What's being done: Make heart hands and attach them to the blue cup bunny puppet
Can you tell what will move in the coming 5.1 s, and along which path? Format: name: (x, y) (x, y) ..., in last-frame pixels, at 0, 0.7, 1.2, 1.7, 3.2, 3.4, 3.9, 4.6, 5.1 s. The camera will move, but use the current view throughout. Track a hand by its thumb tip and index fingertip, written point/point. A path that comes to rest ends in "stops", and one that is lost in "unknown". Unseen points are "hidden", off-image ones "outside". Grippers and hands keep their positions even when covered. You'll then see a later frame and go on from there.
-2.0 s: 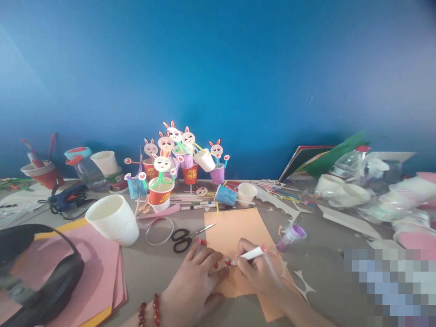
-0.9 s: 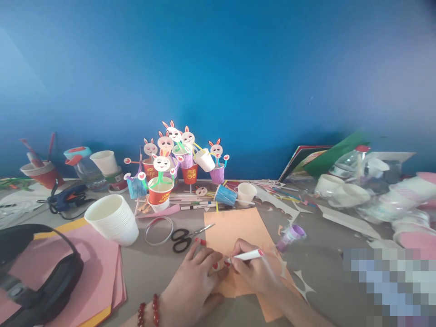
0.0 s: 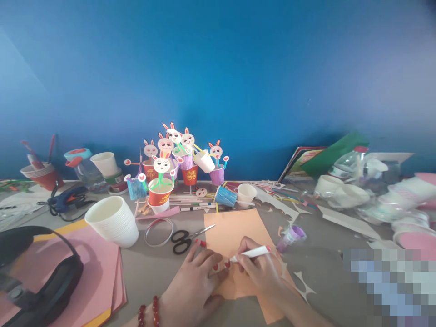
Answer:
white marker with red end: (252, 253) (250, 255) (251, 255) (251, 255) (252, 254) (255, 251) (256, 259) (262, 244) (349, 265)
left hand: (227, 303)/(232, 273) (227, 302)/(232, 274) (227, 302)/(234, 272) (227, 302)/(233, 272) (227, 303)/(233, 273) (227, 304)/(233, 270) (222, 300)/(233, 266) (217, 274)/(224, 248) (193, 231)/(194, 239)
right hand: (238, 254)/(243, 262) (236, 257)/(241, 265) (238, 255)/(243, 263) (238, 254)/(244, 264) (238, 253)/(245, 264) (241, 249)/(247, 259) (241, 245)/(237, 247) (253, 233)/(241, 233) (325, 239)/(311, 249)

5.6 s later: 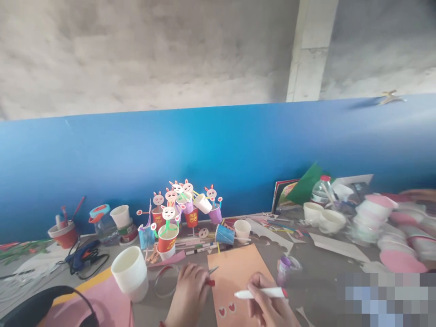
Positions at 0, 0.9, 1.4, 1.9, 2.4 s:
white marker with red end: (262, 293) hidden hidden (237, 288) (252, 269)
red marker cap: (211, 282) hidden hidden (216, 286) (257, 256)

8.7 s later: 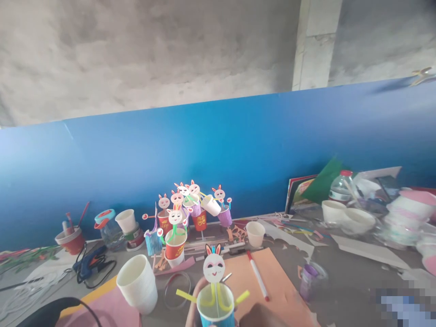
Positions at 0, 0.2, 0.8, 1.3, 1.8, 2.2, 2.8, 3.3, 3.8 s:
blue cup bunny puppet with yellow straw arms: hidden outside outside outside (232, 320) (224, 316) (217, 312) (217, 311) (221, 317)

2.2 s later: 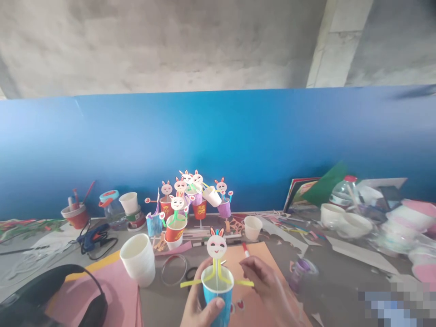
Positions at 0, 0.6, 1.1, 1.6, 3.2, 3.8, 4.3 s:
blue cup bunny puppet with yellow straw arms: (218, 293) (211, 290) (211, 289) (215, 294) (228, 304) (232, 302) (235, 306)
left hand: (215, 298)/(212, 257) (208, 279)/(207, 254) (209, 281)/(207, 255) (212, 293)/(211, 257) (228, 323)/(230, 273) (203, 279)/(219, 269) (206, 276)/(218, 287)
right hand: (240, 264)/(242, 272) (246, 283)/(240, 285) (259, 305)/(242, 298) (239, 285)/(237, 285) (245, 284)/(244, 293) (252, 285)/(250, 299) unknown

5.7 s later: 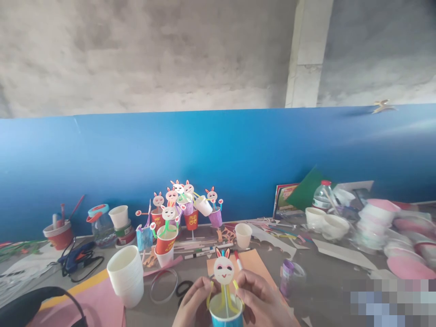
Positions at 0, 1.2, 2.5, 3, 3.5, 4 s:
blue cup bunny puppet with yellow straw arms: (226, 313) (225, 321) (225, 321) (224, 323) stops
left hand: (209, 281)/(211, 293) (206, 287)/(213, 285) (208, 290)/(217, 286) (205, 288)/(215, 286) (210, 292)/(213, 289) (206, 294)/(209, 288)
right hand: (238, 288)/(242, 297) (230, 288)/(238, 297) (228, 293)/(237, 299) (229, 291)/(236, 300) stops

